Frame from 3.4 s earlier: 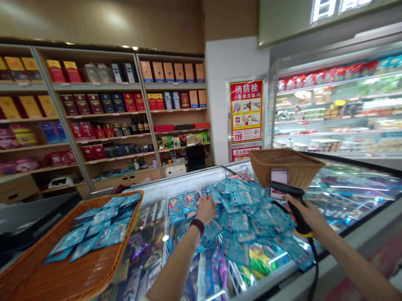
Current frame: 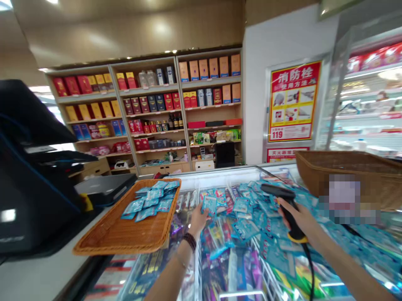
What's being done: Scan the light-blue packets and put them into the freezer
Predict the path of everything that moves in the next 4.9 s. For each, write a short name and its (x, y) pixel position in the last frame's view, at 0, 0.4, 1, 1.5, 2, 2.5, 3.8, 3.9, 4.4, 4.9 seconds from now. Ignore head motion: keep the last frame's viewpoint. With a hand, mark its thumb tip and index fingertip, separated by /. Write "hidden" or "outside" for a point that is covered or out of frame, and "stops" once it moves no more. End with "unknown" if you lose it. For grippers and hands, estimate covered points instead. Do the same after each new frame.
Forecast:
black and yellow barcode scanner: (287, 208) (348, 216) (286, 197) (224, 218) (229, 221) (230, 221) (231, 225) (235, 224) (322, 211) (339, 217)
light-blue packet: hidden hidden hidden (142, 213) (141, 211) (189, 196) (192, 206) (195, 207) (232, 201) (240, 204)
right hand: (274, 199)/(278, 206) (328, 202)/(335, 212) (274, 190)/(278, 195) (216, 213)/(221, 223) (220, 215)/(224, 224) (220, 215)/(226, 224) (221, 220)/(229, 232) (225, 218)/(232, 229) (305, 202)/(310, 210) (321, 203)/(325, 211)

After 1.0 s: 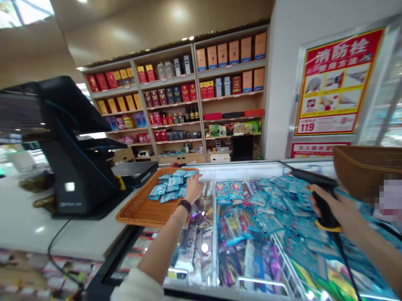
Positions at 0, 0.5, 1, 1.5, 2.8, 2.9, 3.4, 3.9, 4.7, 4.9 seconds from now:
black and yellow barcode scanner: (322, 194) (246, 209) (251, 212) (253, 212) (253, 216) (257, 215) (370, 214) (395, 223) (248, 207) (247, 211)
light-blue packet: hidden (165, 196) (164, 194) (209, 185) (211, 194) (213, 195) (253, 194) (261, 197) hidden hidden
left hand: (202, 182)/(202, 176) (160, 192)/(159, 189) (171, 193)/(164, 192) (209, 189)/(207, 191) (212, 198)/(211, 200) (213, 198)/(212, 199) (255, 194)/(252, 195) (259, 195)/(261, 192) (165, 199)/(160, 191) (169, 204)/(162, 196)
right hand: (306, 185)/(310, 191) (238, 203)/(242, 213) (242, 204)/(245, 214) (242, 205)/(247, 214) (243, 210)/(250, 222) (247, 208)/(254, 220) (347, 201)/(352, 211) (369, 205)/(373, 215) (238, 201)/(243, 210) (237, 207)/(243, 216)

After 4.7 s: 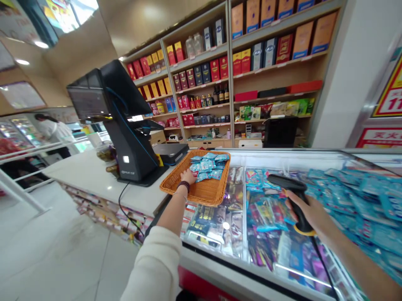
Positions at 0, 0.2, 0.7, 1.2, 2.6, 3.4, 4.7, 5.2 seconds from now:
black and yellow barcode scanner: (296, 197) (294, 202) (297, 203) (298, 204) (307, 207) outside (292, 199) (294, 201)
light-blue packet: (194, 175) (199, 178) (229, 168) (245, 183) (243, 178) (351, 187) hidden hidden
light-blue packet: (203, 176) (203, 176) (203, 176) (203, 176) (203, 176) (203, 176) hidden (202, 160)
left hand: (197, 177)/(192, 170) (200, 183)/(194, 174) (230, 167)/(226, 161) (243, 179)/(248, 185) (246, 181)/(244, 184) (345, 193)/(344, 195) unknown
right hand: (283, 189)/(287, 200) (281, 195)/(286, 206) (285, 194)/(288, 206) (288, 196)/(289, 207) (293, 199)/(300, 214) outside (281, 191)/(285, 200) (282, 192)/(283, 200)

